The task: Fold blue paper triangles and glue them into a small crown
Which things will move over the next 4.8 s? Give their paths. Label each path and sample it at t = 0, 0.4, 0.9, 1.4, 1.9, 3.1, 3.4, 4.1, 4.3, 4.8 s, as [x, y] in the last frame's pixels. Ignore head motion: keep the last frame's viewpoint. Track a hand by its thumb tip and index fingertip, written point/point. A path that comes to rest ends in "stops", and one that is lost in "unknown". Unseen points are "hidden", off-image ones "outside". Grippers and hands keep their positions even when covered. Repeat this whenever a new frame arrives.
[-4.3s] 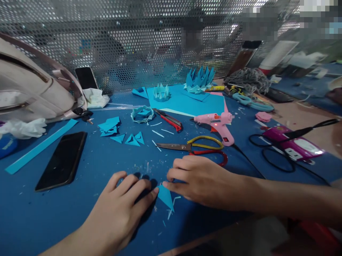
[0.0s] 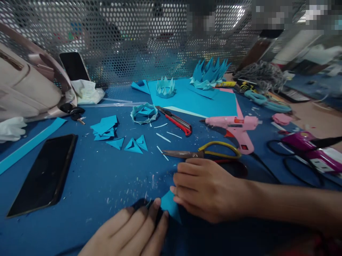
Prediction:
left hand: [162, 243]/[165, 216] [165, 251]/[169, 222] [158, 244]/[168, 216] [159, 242]/[171, 216] [163, 248]/[173, 223] [170, 244]/[178, 219] [175, 244]/[184, 218] [173, 241]/[183, 218] [171, 236]/[183, 216] [172, 236]/[182, 213]
right hand: [175, 199]/[179, 198] [179, 222]/[179, 205] [170, 202]/[167, 193] [173, 199]/[167, 197] [175, 204]/[174, 206] [175, 200]/[179, 200] [174, 201]/[178, 199] [172, 199]/[175, 195] [171, 199]/[174, 195] [170, 199]/[172, 194]

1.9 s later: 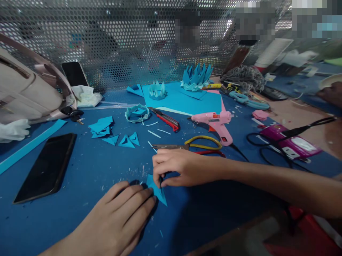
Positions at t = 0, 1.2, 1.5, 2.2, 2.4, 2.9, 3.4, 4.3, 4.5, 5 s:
left hand: [148, 217]/[159, 201] [154, 216]/[163, 199] [158, 217]/[168, 197] [158, 215]/[168, 197] [157, 212]/[168, 196] [158, 212]/[167, 193] [157, 215]/[168, 199] [156, 212]/[165, 196] [156, 210]/[167, 198] [156, 211]/[167, 202]
right hand: [161, 186]/[160, 187] [161, 183]/[165, 183] [160, 183]/[164, 182] [160, 184]/[162, 181] stops

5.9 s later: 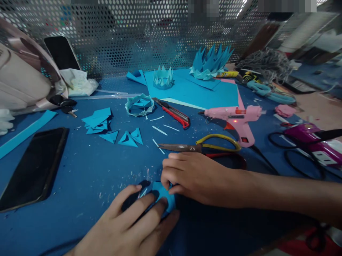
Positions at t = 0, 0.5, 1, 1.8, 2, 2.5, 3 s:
small folded blue paper piece: [164, 196] [162, 195] [162, 195] [171, 217] [163, 216] [155, 218] [162, 210]
left hand: [165, 228]/[177, 217] [163, 238]/[179, 222] [165, 239]/[180, 225] [162, 214]/[166, 218] [152, 217]/[155, 214] [149, 204]/[151, 206] [143, 191]/[151, 187]
right hand: [166, 191]/[167, 188] [171, 195]/[168, 191] [185, 200]/[169, 193] [175, 207]/[174, 201] [179, 222]/[172, 211] [162, 225]/[158, 213] [169, 188]/[168, 191]

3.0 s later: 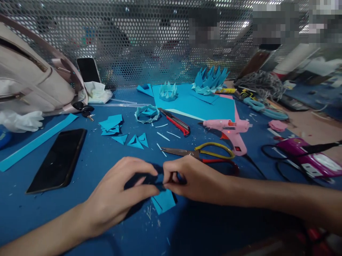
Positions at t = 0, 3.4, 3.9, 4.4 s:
small folded blue paper piece: [163, 200] [161, 193] [161, 191] [166, 191]
right hand: [169, 185]/[168, 187] [162, 196]/[154, 184] [164, 191]/[159, 183] [173, 187]/[179, 187]

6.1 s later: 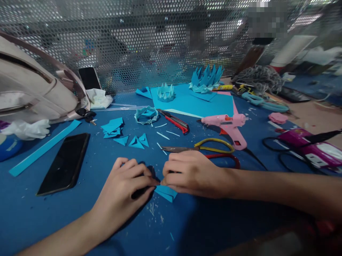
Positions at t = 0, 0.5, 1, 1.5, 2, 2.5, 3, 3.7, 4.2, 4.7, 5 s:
small folded blue paper piece: [166, 192] [166, 189] [164, 191] [162, 175] [162, 174] [162, 174] [160, 172] [156, 182] [154, 179] [153, 181] [156, 180]
left hand: [153, 180]/[161, 186] [146, 192]/[160, 186] [142, 187]/[160, 188] [143, 190]/[164, 187] [150, 201]/[165, 194] [148, 197]/[166, 192] [139, 193]/[160, 192] [140, 194]/[159, 194] [139, 194]/[162, 194] [139, 201]/[156, 194] [141, 203]/[157, 197]
right hand: [166, 183]/[169, 183] [172, 186]/[174, 186] [166, 212]/[168, 188] [171, 176]/[172, 182] [171, 179]/[169, 184] [170, 181]/[170, 185] [167, 181]/[163, 184] [161, 183]/[165, 185] [160, 185]/[167, 190] [160, 189]/[164, 187] [156, 184]/[163, 186]

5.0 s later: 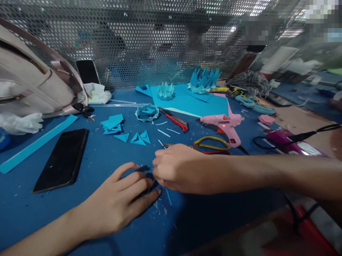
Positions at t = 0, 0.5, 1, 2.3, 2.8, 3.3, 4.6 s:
small folded blue paper piece: [160, 175] [165, 172] [165, 173] [167, 166] [167, 164] [168, 167] [171, 171]
left hand: [148, 196]/[162, 191] [151, 197]/[168, 188] [146, 197]/[169, 189] [159, 194]/[168, 190] unknown
right hand: [161, 179]/[166, 181] [164, 179]/[163, 182] [171, 178]/[169, 177] [174, 173]/[174, 172] [176, 177]/[176, 172] [178, 167]/[179, 169] [170, 172]/[167, 166]

